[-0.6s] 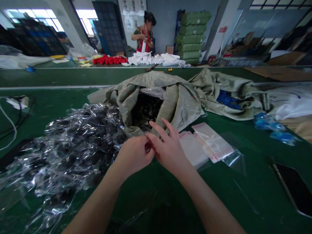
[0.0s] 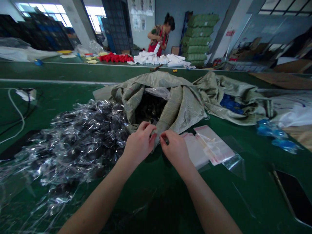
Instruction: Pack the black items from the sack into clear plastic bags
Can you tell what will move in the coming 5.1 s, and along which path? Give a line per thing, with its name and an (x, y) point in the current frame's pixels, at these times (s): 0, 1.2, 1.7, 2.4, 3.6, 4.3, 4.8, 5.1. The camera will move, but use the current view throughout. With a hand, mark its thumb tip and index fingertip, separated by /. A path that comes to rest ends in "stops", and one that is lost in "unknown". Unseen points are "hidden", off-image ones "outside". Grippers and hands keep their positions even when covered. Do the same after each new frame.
clear plastic bag: (157, 137) (157, 137) (157, 136) (144, 135) (146, 131) (145, 128) (149, 130) (149, 130)
black oval item: hidden hidden hidden (166, 153) (158, 133) stops
left hand: (155, 134)/(154, 131) (155, 139)/(151, 149) (150, 139)/(146, 148) (142, 131)/(139, 136) (146, 131)/(143, 138) (150, 130)/(148, 140) (151, 133)/(149, 139) (155, 135)/(151, 139)
right hand: (162, 137)/(162, 137) (166, 138)/(166, 141) (168, 140)/(168, 142) (167, 158)/(164, 151) (159, 139)/(160, 130) (160, 133)/(162, 130) (159, 134)/(159, 132) (159, 131)/(158, 137)

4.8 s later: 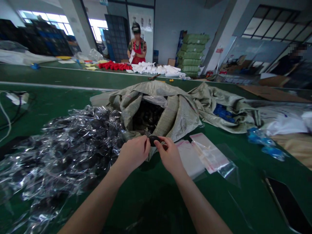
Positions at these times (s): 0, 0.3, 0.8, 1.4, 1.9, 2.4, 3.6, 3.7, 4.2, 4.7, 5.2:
clear plastic bag: (146, 137) (146, 138) (148, 138) (152, 127) (152, 126) (152, 126) (160, 126) (160, 131) (156, 146) (156, 150) (152, 151)
black oval item: (154, 140) (154, 140) (154, 140) (161, 133) (160, 133) (159, 134) (163, 134) (161, 134) (157, 145) (158, 148) (154, 150)
left hand: (148, 140)/(146, 147) (152, 143)/(148, 147) (156, 146)/(152, 148) (154, 141)/(155, 138) (160, 143)/(162, 142) (158, 139)/(160, 141) (161, 145)/(163, 150) (159, 144)/(161, 150) (154, 144)/(154, 150) (155, 147)/(154, 154) (150, 145)/(147, 153)
right hand: (156, 142)/(156, 139) (157, 139)/(155, 145) (157, 139)/(158, 148) (168, 131)/(164, 141) (167, 133)/(161, 140) (165, 133)/(163, 142) (168, 134)/(164, 142) (165, 136)/(161, 142) (163, 141)/(163, 138) (163, 146)/(158, 143) (161, 147)/(160, 148)

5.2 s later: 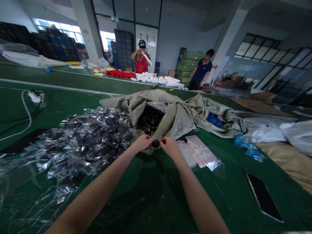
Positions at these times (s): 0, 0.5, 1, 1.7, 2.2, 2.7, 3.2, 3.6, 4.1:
clear plastic bag: (155, 145) (156, 151) (158, 147) (158, 144) (156, 145) (155, 148) (155, 148) (151, 158) (151, 161)
black oval item: (156, 144) (158, 149) (159, 146) (158, 143) (156, 145) (155, 147) (155, 147) (151, 158) (152, 163)
left hand: (153, 140)/(150, 146) (154, 149)/(153, 158) (157, 137)/(156, 142) (155, 133)/(154, 139) (155, 135)/(154, 139) (153, 136)/(152, 141) (154, 136)/(152, 141) (152, 147)/(151, 152) (152, 154)/(151, 156)
right hand: (162, 142)/(160, 143) (163, 142)/(163, 144) (163, 145)/(164, 147) (163, 139)/(164, 142) (162, 140)/(162, 144) (160, 143)/(160, 146) (162, 143)/(161, 146) (157, 154)/(156, 157) (157, 161)/(154, 155)

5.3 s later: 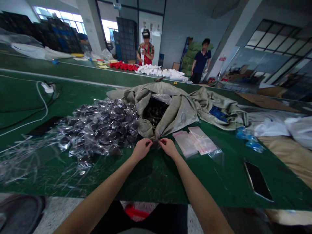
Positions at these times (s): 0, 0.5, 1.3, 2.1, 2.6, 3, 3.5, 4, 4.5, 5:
left hand: (152, 143)/(153, 144) (148, 141)/(148, 142) (147, 140)/(147, 142) (147, 141)/(146, 142) (147, 141)/(147, 143) (147, 141)/(147, 143) (153, 132)/(154, 129) (159, 134)/(158, 136) (160, 134)/(159, 136) (163, 137)/(162, 137)
right hand: (159, 143)/(159, 143) (159, 143)/(159, 145) (159, 142)/(159, 143) (159, 143)/(159, 144) (159, 142)/(159, 143) (162, 142)/(160, 143) (160, 142)/(159, 143) (162, 141)/(161, 142) (162, 136)/(160, 137) (164, 136)/(162, 137)

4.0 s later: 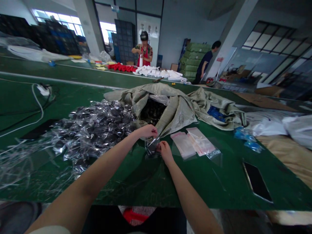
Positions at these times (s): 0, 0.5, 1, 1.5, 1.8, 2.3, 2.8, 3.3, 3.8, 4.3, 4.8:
left hand: (156, 135)/(156, 137) (157, 136)/(156, 138) (160, 138)/(160, 138) (160, 138)/(159, 138) (158, 135)/(158, 135) (160, 138)/(161, 138) (154, 130)/(154, 130) (142, 133)/(140, 134) (149, 142)/(149, 144) (148, 142)/(148, 143) (149, 145)/(151, 145)
right hand: (160, 142)/(159, 144) (159, 138)/(158, 138) (161, 138)/(160, 138) (163, 139)/(160, 138) (163, 139)/(160, 139) (163, 139)/(160, 139) (164, 138)/(162, 139) (166, 137)/(165, 137) (161, 139)/(161, 138) (159, 144)/(159, 141) (160, 144)/(160, 144)

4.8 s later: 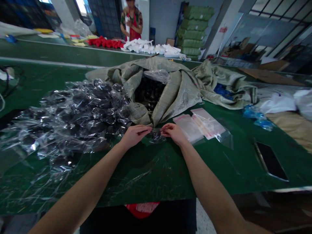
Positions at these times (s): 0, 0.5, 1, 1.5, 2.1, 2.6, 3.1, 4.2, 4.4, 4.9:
clear plastic bag: (156, 135) (157, 136) (156, 136) (156, 135) (157, 135) (156, 135) (156, 134) (156, 134) (156, 134) (156, 127)
black oval item: (156, 135) (156, 136) (155, 135) (156, 134) (155, 134) (155, 134) (155, 134) (156, 134) (157, 134) (156, 127)
left hand: (149, 132)/(151, 131) (148, 134)/(152, 135) (147, 131)/(150, 131) (146, 131)/(150, 132) (146, 131)/(150, 133) (145, 131)/(149, 131) (150, 129)/(149, 137) (154, 138)/(151, 139) (154, 137)/(152, 138) (153, 131)/(150, 131)
right hand: (162, 130)/(163, 129) (162, 131)/(162, 129) (162, 130)/(160, 128) (163, 128)/(160, 126) (162, 127)/(165, 122) (163, 129)/(165, 123) (163, 129)/(165, 124) (162, 130)/(163, 126) (162, 130)/(163, 125) (163, 126)/(165, 123)

